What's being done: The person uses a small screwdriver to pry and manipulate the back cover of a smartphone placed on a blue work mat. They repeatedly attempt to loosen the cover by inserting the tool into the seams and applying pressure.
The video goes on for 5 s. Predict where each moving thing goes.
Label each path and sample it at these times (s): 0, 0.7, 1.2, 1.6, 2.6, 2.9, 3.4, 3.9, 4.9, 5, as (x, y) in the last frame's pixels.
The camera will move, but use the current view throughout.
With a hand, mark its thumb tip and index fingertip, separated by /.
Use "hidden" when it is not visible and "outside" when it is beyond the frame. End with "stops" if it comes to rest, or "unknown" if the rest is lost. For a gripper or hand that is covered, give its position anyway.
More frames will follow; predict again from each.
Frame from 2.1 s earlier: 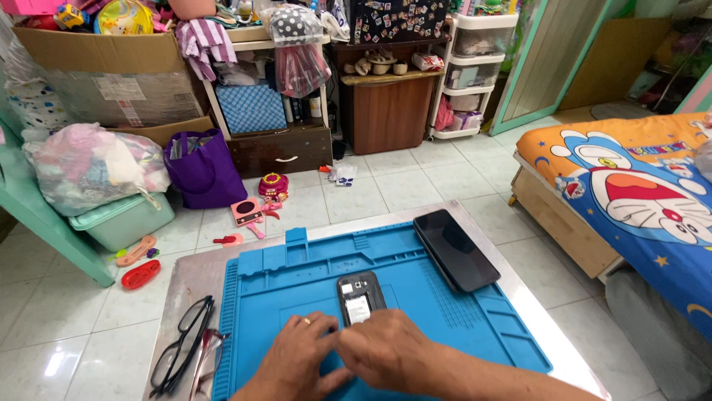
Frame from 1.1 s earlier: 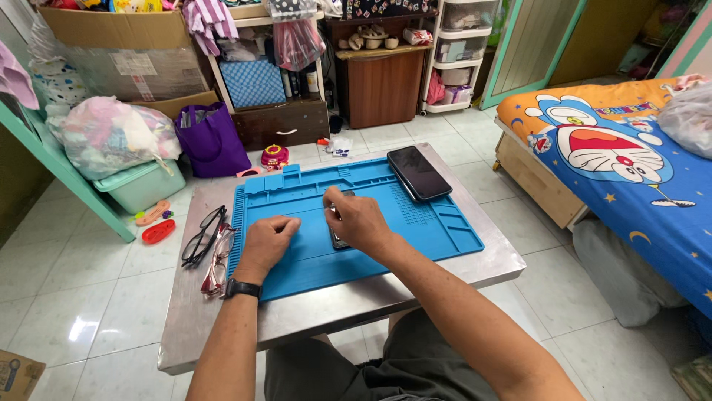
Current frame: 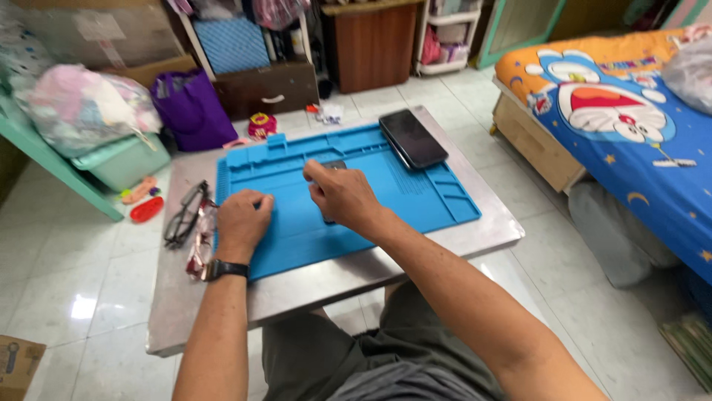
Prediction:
left hand: (268, 197)/(265, 202) (267, 196)/(270, 200) (267, 194)/(269, 197) (279, 183)/(271, 186) (255, 176)/(251, 213) (241, 180)/(253, 208) (238, 196)/(253, 195) (258, 181)/(254, 178) (265, 197)/(266, 198) (265, 196)/(266, 198)

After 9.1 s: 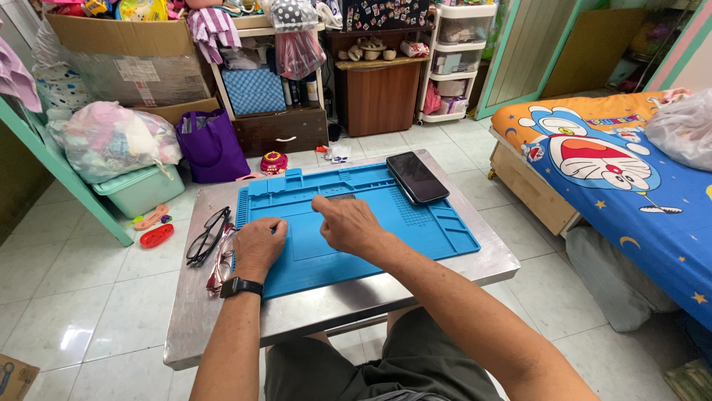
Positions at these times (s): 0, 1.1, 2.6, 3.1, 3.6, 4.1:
left hand: (282, 222)/(283, 224) (280, 220)/(271, 236) (279, 218)/(280, 232) stops
right hand: (330, 218)/(321, 213) (337, 215)/(322, 203) (334, 220)/(321, 199) (324, 216)/(319, 199) (336, 204)/(320, 195) (337, 205)/(323, 196)

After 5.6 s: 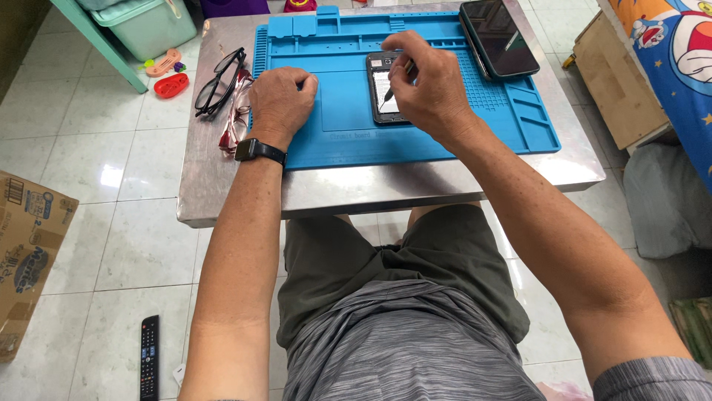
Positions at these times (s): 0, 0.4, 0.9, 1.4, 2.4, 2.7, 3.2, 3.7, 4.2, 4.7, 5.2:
small gold screwdriver: (400, 80) (397, 17) (346, 12) (340, 12) (424, 81) (430, 91) (433, 75) (436, 54) (415, 27) (404, 16) (390, 31)
left hand: (311, 76)/(309, 96) (310, 88)/(315, 98) (314, 54)/(321, 45) (321, 56)/(319, 61) (330, 90)/(323, 99) (332, 95)/(348, 91) (346, 90)/(337, 100) (349, 88)/(368, 86) (357, 95)/(368, 89) stops
right hand: (396, 66)/(384, 50) outside (346, 1)/outside (339, 2)/outside (429, 54)/(426, 47) (428, 61)/(425, 55) (433, 65)/(429, 65) (443, 38)/(446, 18) (424, 4)/outside outside (394, 13)/(387, 0)

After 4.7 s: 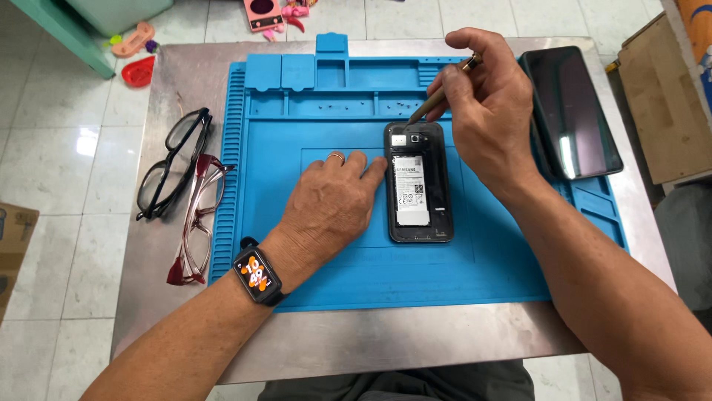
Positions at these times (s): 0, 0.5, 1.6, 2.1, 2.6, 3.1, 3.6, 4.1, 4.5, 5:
small gold screwdriver: (442, 94) (418, 117) hidden hidden hidden hidden hidden hidden hidden hidden
left hand: (364, 177)/(379, 159) (360, 178)/(374, 165) (368, 171)/(375, 166) (360, 178)/(371, 167) (367, 165)/(369, 166) (353, 163)/(368, 157) (355, 165)/(368, 162) (353, 174)/(365, 153) (349, 170)/(364, 154) (348, 164)/(361, 155)
right hand: (450, 68)/(446, 45) (426, 90)/(418, 74) (393, 100)/(391, 94) (378, 103)/(373, 91) (381, 108)/(367, 85) (383, 101)/(371, 81) (384, 108)/(370, 84) (372, 108)/(371, 90) (382, 101)/(375, 92) (378, 107)/(372, 91)

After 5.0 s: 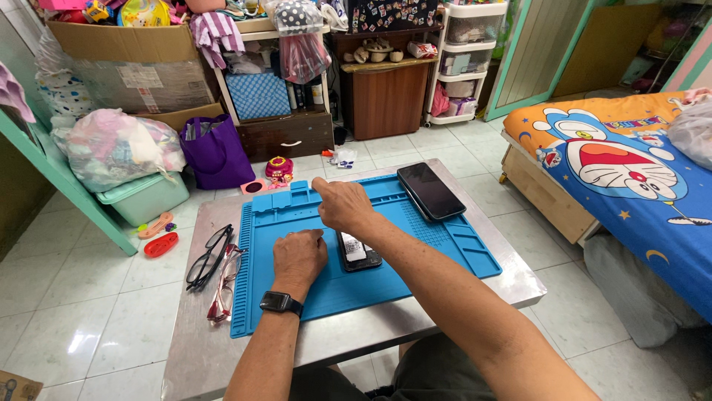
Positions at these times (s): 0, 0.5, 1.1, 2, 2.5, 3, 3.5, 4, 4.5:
right hand: (325, 201)/(319, 194) (323, 200)/(323, 194) (328, 200)/(322, 192) (330, 199)/(323, 194) (331, 199)/(324, 195) (329, 200)/(319, 195) (333, 199)/(327, 184) (336, 194)/(325, 180) (325, 193)/(324, 188)

